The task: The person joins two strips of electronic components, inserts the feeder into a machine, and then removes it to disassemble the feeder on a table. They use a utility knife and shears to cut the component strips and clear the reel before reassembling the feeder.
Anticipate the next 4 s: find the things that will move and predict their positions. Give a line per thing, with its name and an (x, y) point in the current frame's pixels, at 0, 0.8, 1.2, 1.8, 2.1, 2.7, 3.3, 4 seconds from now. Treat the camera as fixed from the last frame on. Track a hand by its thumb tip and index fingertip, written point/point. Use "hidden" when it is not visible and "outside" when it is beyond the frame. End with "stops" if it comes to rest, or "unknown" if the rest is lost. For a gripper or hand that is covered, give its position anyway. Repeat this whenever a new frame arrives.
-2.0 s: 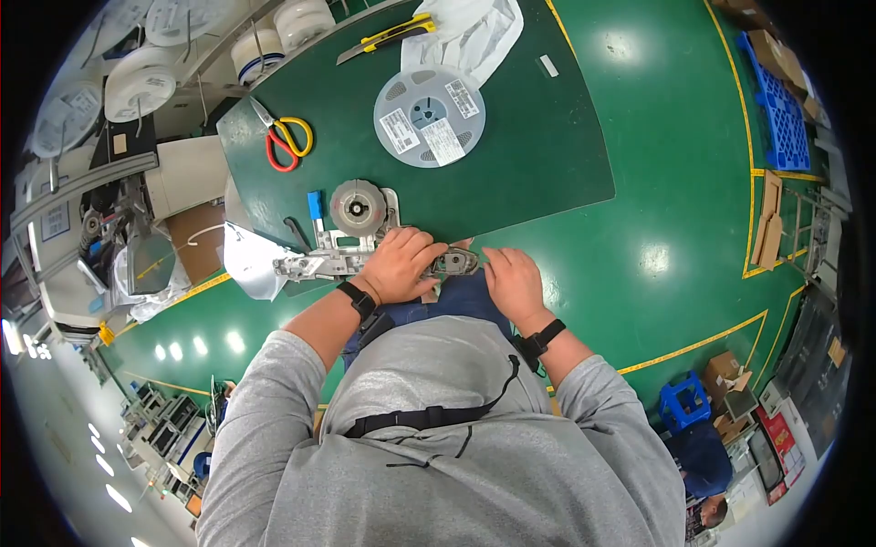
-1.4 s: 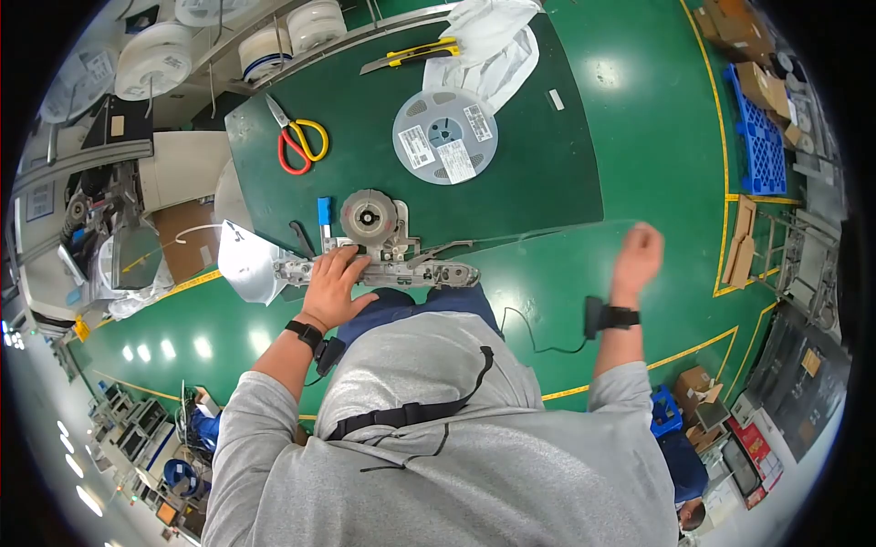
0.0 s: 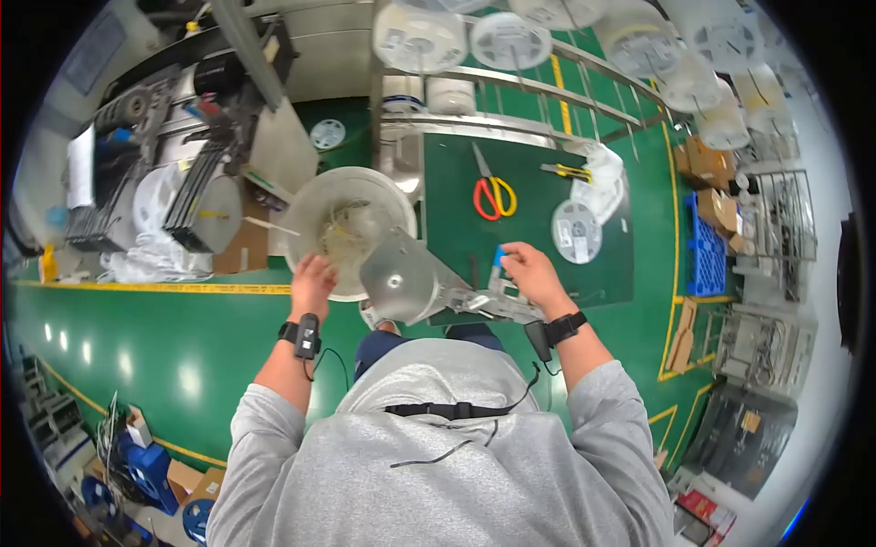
small translucent take-up reel disc: hidden (537, 272) (543, 277) (561, 261) (364, 97) (424, 208) (457, 229) (462, 223)
yellow and black utility knife: (568, 171) (568, 171) (568, 171) (568, 171) (568, 171) (560, 170) (518, 236) (481, 252)
left hand: (318, 257)/(313, 252) (541, 288)/(558, 257) (547, 291)/(566, 263) (560, 274)/(582, 246) (436, 137)/(383, 66) (424, 204)/(412, 196) (453, 230)/(453, 215) (454, 232)/(454, 226)
right hand: (502, 262)/(501, 247) (554, 260)/(548, 261) (554, 261)/(549, 264) (551, 261)/(548, 263) (552, 263)/(551, 265) (575, 173)/(569, 160) (523, 255)/(524, 236) (485, 268)/(489, 247)

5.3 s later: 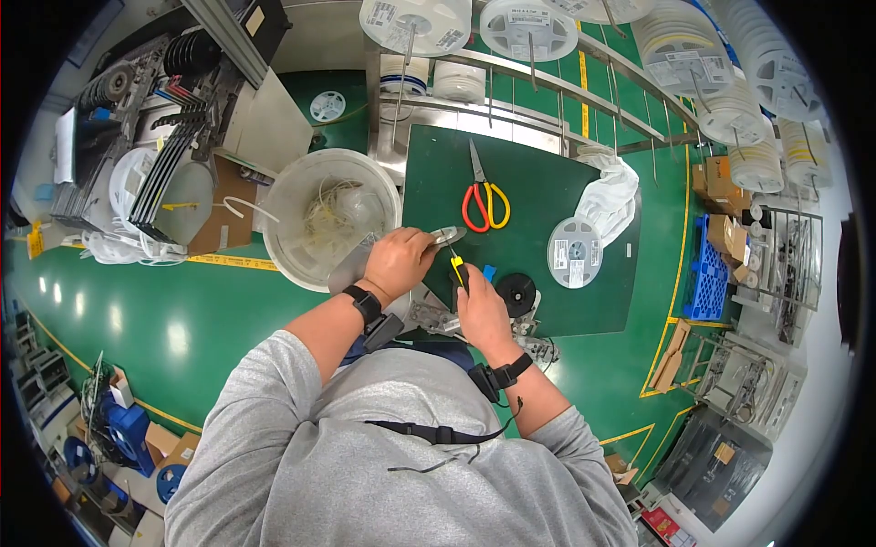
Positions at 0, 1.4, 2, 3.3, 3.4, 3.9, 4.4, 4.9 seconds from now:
small translucent take-up reel disc: (441, 238) (442, 235) (448, 235) (446, 237) (444, 242) (379, 258) (279, 247) (264, 224)
yellow and black utility knife: (458, 268) (455, 262) (457, 263) (530, 199) (533, 194) (540, 202) stops
wad of clear cover tape: hidden hidden hidden hidden hidden (382, 267) (327, 276) (262, 289)
left hand: (433, 250)/(430, 242) (430, 243)/(425, 243) (434, 245)/(430, 242) (420, 246)/(426, 234) (410, 250)/(420, 236) (340, 265)/(356, 242) (265, 266)/(272, 246) (232, 246)/(248, 238)
right hand: (462, 292)/(470, 267) (454, 284)/(467, 268) (457, 285)/(470, 270) (531, 215)/(541, 202) (515, 215)/(530, 185) (422, 271)/(398, 257) (350, 272)/(343, 263) (285, 266)/(280, 206)

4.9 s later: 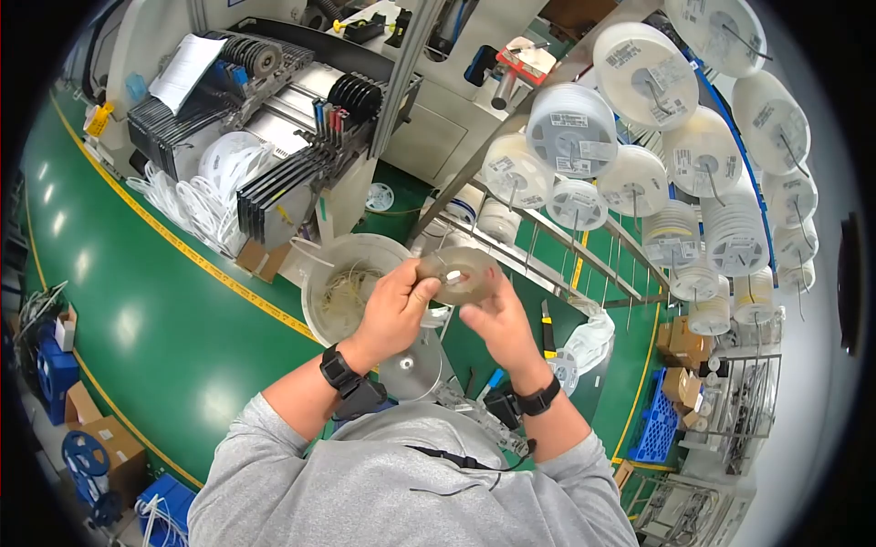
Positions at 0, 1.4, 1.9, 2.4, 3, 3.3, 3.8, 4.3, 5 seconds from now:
small translucent take-up reel disc: (457, 276) (456, 340) (457, 354) (458, 358) (459, 362) (456, 368) (464, 356) (458, 345) (461, 345)
wad of clear cover tape: (435, 315) hidden hidden (443, 328) (442, 331) (445, 332) (431, 344) (423, 335) (422, 333)
left hand: (434, 279)/(436, 279) (431, 352)/(435, 345) (431, 361)/(431, 357) (437, 367)/(447, 360) (433, 375)/(431, 371) (433, 374)/(436, 370) (437, 356)/(438, 342) (436, 336)/(430, 335) (422, 321)/(424, 329)
right hand: (459, 307)/(465, 271) (458, 326)/(453, 318) (454, 339)/(444, 337) (459, 340)/(449, 337) (455, 346)/(445, 342) (452, 351)/(442, 345) (470, 341)/(457, 333) (471, 335)/(460, 327) (475, 334)/(461, 325)

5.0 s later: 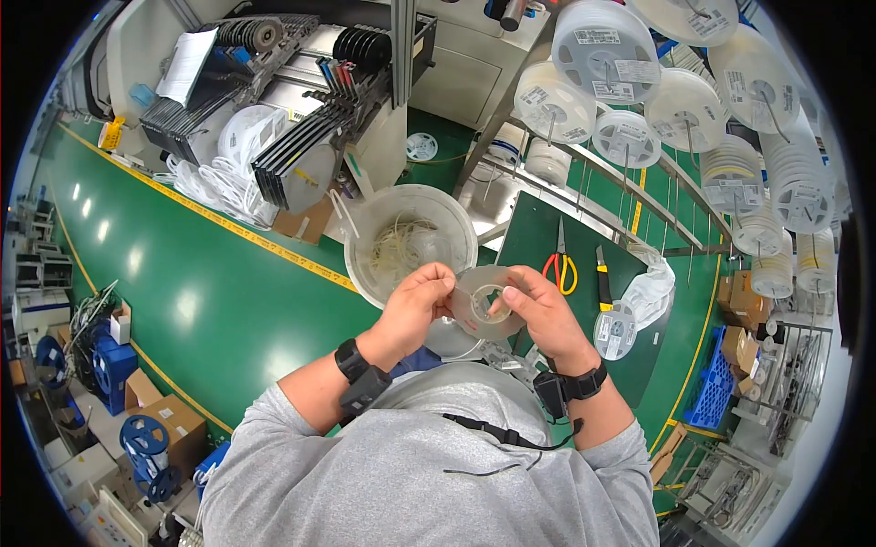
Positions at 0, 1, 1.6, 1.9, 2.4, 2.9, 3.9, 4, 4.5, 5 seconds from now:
small translucent take-up reel disc: (489, 302) (519, 294) (609, 354) (570, 362) (574, 356) stops
labeled white component reel: (615, 330) (615, 330) (615, 330) (615, 330) (615, 330) (615, 330) (619, 329) (635, 334) (640, 387) (509, 401)
wad of clear cover tape: (449, 289) (411, 217) (414, 252) (480, 253) hidden hidden hidden hidden hidden hidden
left hand: (447, 275)/(450, 283) (384, 198)/(389, 204) (403, 224)/(404, 223) (476, 256)/(475, 227) (563, 371)/(588, 345) (568, 355)/(590, 347) (563, 372)/(584, 343) (575, 369)/(594, 337) (629, 388)/(643, 379) (481, 405)/(503, 399)
right hand: (506, 289)/(491, 278) (530, 307)/(530, 266) (616, 355)/(616, 347) (581, 367)/(581, 363) (578, 363)/(585, 353) (578, 366)/(584, 346) (640, 343)/(637, 341) (651, 351)/(650, 348) (661, 408)/(669, 402) (540, 425)/(545, 417)

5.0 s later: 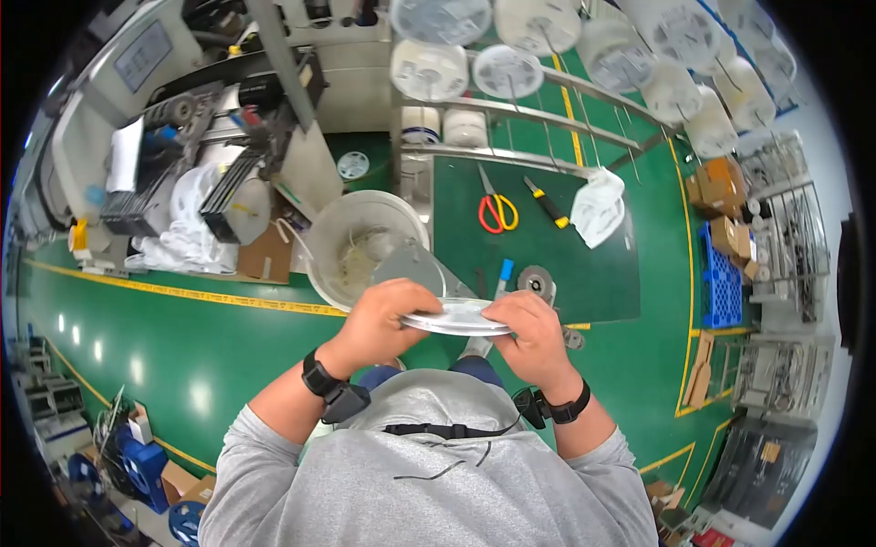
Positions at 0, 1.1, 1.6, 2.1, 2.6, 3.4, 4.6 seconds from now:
labeled white component reel: (458, 317) (529, 365) (552, 354) (558, 346) (491, 216) (223, 248) (191, 276)
left hand: (426, 325)/(438, 308) (509, 395)/(525, 388) (532, 403)/(561, 392) (540, 389)/(551, 381) (251, 273)/(240, 263) (177, 253)/(191, 236) (156, 250)/(175, 236)
right hand: (495, 327)/(490, 311) (575, 368)/(579, 357) (594, 361)/(593, 353) (597, 344)/(597, 337) (541, 238)/(540, 191) (306, 236)/(310, 230) (313, 192)/(319, 190)

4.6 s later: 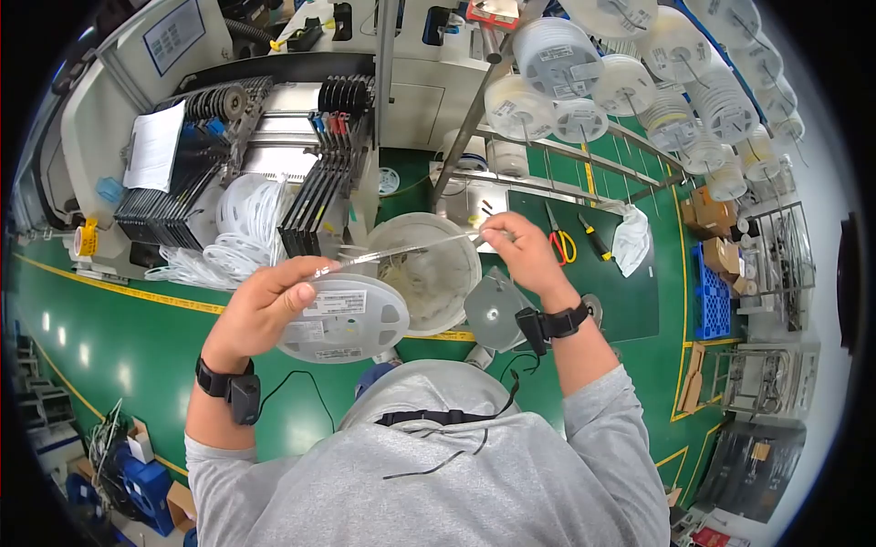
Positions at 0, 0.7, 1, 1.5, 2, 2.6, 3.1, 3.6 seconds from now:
red and yellow shears: (558, 237) (558, 237) (558, 237) (556, 235) (539, 245) (479, 271) (465, 266) (474, 270)
labeled white component reel: (339, 317) (505, 268) (569, 254) (601, 234) (527, 221) (553, 207) (516, 211) (450, 209)
left hand: (317, 290)/(333, 271) (498, 224)/(487, 203) (580, 198)/(551, 162) (658, 171)/(586, 123) (554, 125)/(488, 98) (574, 114)/(525, 91) (513, 121)/(484, 103) (406, 127)/(405, 110)
right hand: (486, 236)/(486, 233) (548, 279)/(544, 273) (578, 271)/(575, 265) (566, 251)/(568, 233) (548, 259)/(548, 236) (493, 289)/(495, 255) (472, 281)/(479, 257) (479, 281)/(484, 254)

